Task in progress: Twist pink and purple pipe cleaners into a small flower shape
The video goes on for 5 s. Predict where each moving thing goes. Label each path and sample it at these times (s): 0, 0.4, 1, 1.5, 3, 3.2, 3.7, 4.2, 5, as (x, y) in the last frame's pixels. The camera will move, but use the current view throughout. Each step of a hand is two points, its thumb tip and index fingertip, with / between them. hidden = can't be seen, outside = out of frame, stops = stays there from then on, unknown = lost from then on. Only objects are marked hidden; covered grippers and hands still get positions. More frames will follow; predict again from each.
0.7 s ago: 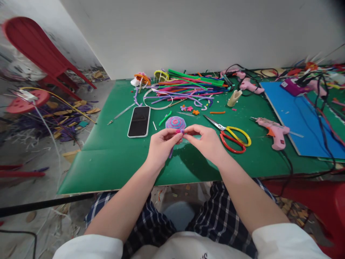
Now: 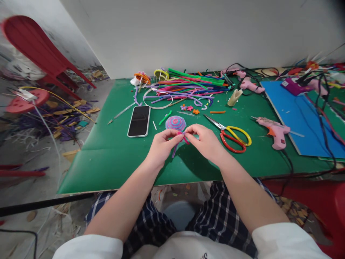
left hand: (183, 135)/(182, 136) (183, 134)/(182, 135) (184, 136)/(181, 134) (182, 137)/(181, 131) stops

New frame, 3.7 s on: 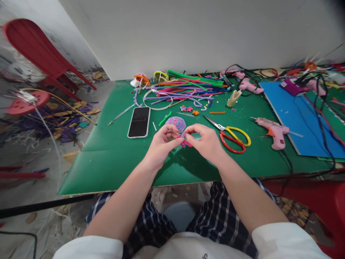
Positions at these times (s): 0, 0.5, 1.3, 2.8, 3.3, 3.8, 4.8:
pink and purple pipe cleaner flower: (184, 140) (183, 140) (182, 136) (180, 134) (185, 134) (187, 132) (182, 129)
left hand: (184, 139)/(178, 133) (185, 139)/(178, 130) (183, 138)/(178, 132) (182, 136)/(175, 128) (151, 115)/(138, 106) (151, 111)/(135, 98) (183, 133)/(182, 135)
right hand: (187, 135)/(184, 136) (185, 134)/(182, 136) (186, 132)/(185, 136) (179, 136)/(179, 134) (188, 131)/(187, 131) (189, 129)/(188, 130) (182, 132)/(182, 131)

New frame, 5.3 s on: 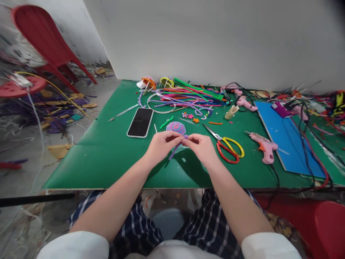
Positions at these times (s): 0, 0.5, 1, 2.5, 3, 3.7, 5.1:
right hand: (182, 141)/(183, 143) (184, 141)/(182, 142) (189, 139)/(187, 139) (187, 139)/(184, 140) (187, 136)/(186, 135) (188, 137)/(186, 139) (187, 137)/(186, 141)

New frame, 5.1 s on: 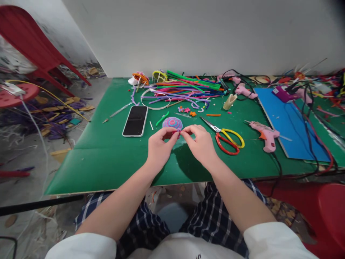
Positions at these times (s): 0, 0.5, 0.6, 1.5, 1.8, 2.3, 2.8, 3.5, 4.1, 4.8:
left hand: (179, 134)/(178, 131) (177, 131)/(176, 131) (177, 131)/(176, 131) (179, 133)/(170, 126) (178, 132)/(174, 129) (179, 133)/(171, 129) (179, 134)/(168, 126) (180, 135)/(171, 128) (179, 134)/(179, 132) (175, 136)/(180, 135)
right hand: (183, 132)/(182, 136) (180, 131)/(179, 135) (180, 132)/(179, 135) (182, 131)/(181, 135) (181, 134)/(178, 133) (182, 137)/(178, 136) (185, 133)/(182, 134) (184, 133)/(183, 136) (184, 131)/(182, 129) (181, 135)/(181, 135)

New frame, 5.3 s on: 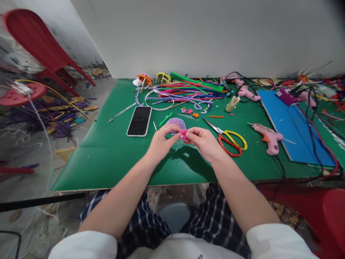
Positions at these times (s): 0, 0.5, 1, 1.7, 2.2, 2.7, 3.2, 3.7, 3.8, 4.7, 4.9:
pink and purple pipe cleaner flower: (184, 135) (182, 130) (182, 130) (181, 131) (182, 132) (183, 131) (184, 134) (177, 130) (175, 128) (179, 133) (182, 135)
scissors with red and yellow handles: (224, 136) (224, 136) (224, 136) (224, 136) (224, 136) (224, 136) (224, 136) (224, 136) (224, 136) (230, 144) (233, 144)
left hand: (182, 134)/(183, 130) (182, 131)/(180, 128) (180, 130)/(180, 127) (182, 131)/(179, 130) (183, 134)/(181, 131) (182, 132)/(182, 128) (182, 132)/(182, 129) (176, 128)/(176, 126) (174, 126)/(174, 124) (178, 133)/(176, 131) (180, 136)/(181, 132)
right hand: (186, 133)/(185, 136) (187, 129)/(185, 131) (186, 132)/(184, 134) (184, 134)/(182, 136) (184, 135)/(184, 137) (189, 128)/(185, 131) (186, 131)/(185, 132) (200, 126)/(197, 126) (212, 128)/(211, 127) (232, 158)/(239, 136) (236, 155)/(241, 133)

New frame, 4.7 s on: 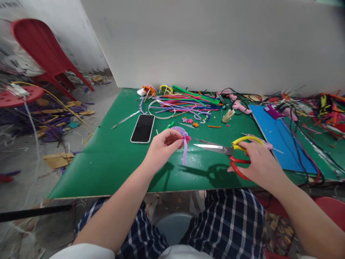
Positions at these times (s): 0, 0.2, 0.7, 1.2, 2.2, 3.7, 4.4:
pink and purple pipe cleaner flower: (185, 140) (189, 143) (191, 145) (192, 147) (192, 151) (196, 148) (188, 140)
scissors with red and yellow handles: (230, 151) (234, 151) (230, 150) (231, 153) (227, 159) (225, 148) (229, 151)
left hand: (185, 141)/(183, 139) (188, 143)/(188, 140) (189, 147)/(193, 140) (191, 153)/(194, 142) (196, 157)/(194, 152) (197, 154)/(197, 145) (188, 142)/(184, 131)
right hand: (231, 164)/(236, 145) (234, 162)/(238, 142) (234, 160)/(235, 143) (237, 158)/(240, 145) (229, 163)/(238, 159) (224, 147)/(225, 142) (193, 139)/(189, 139)

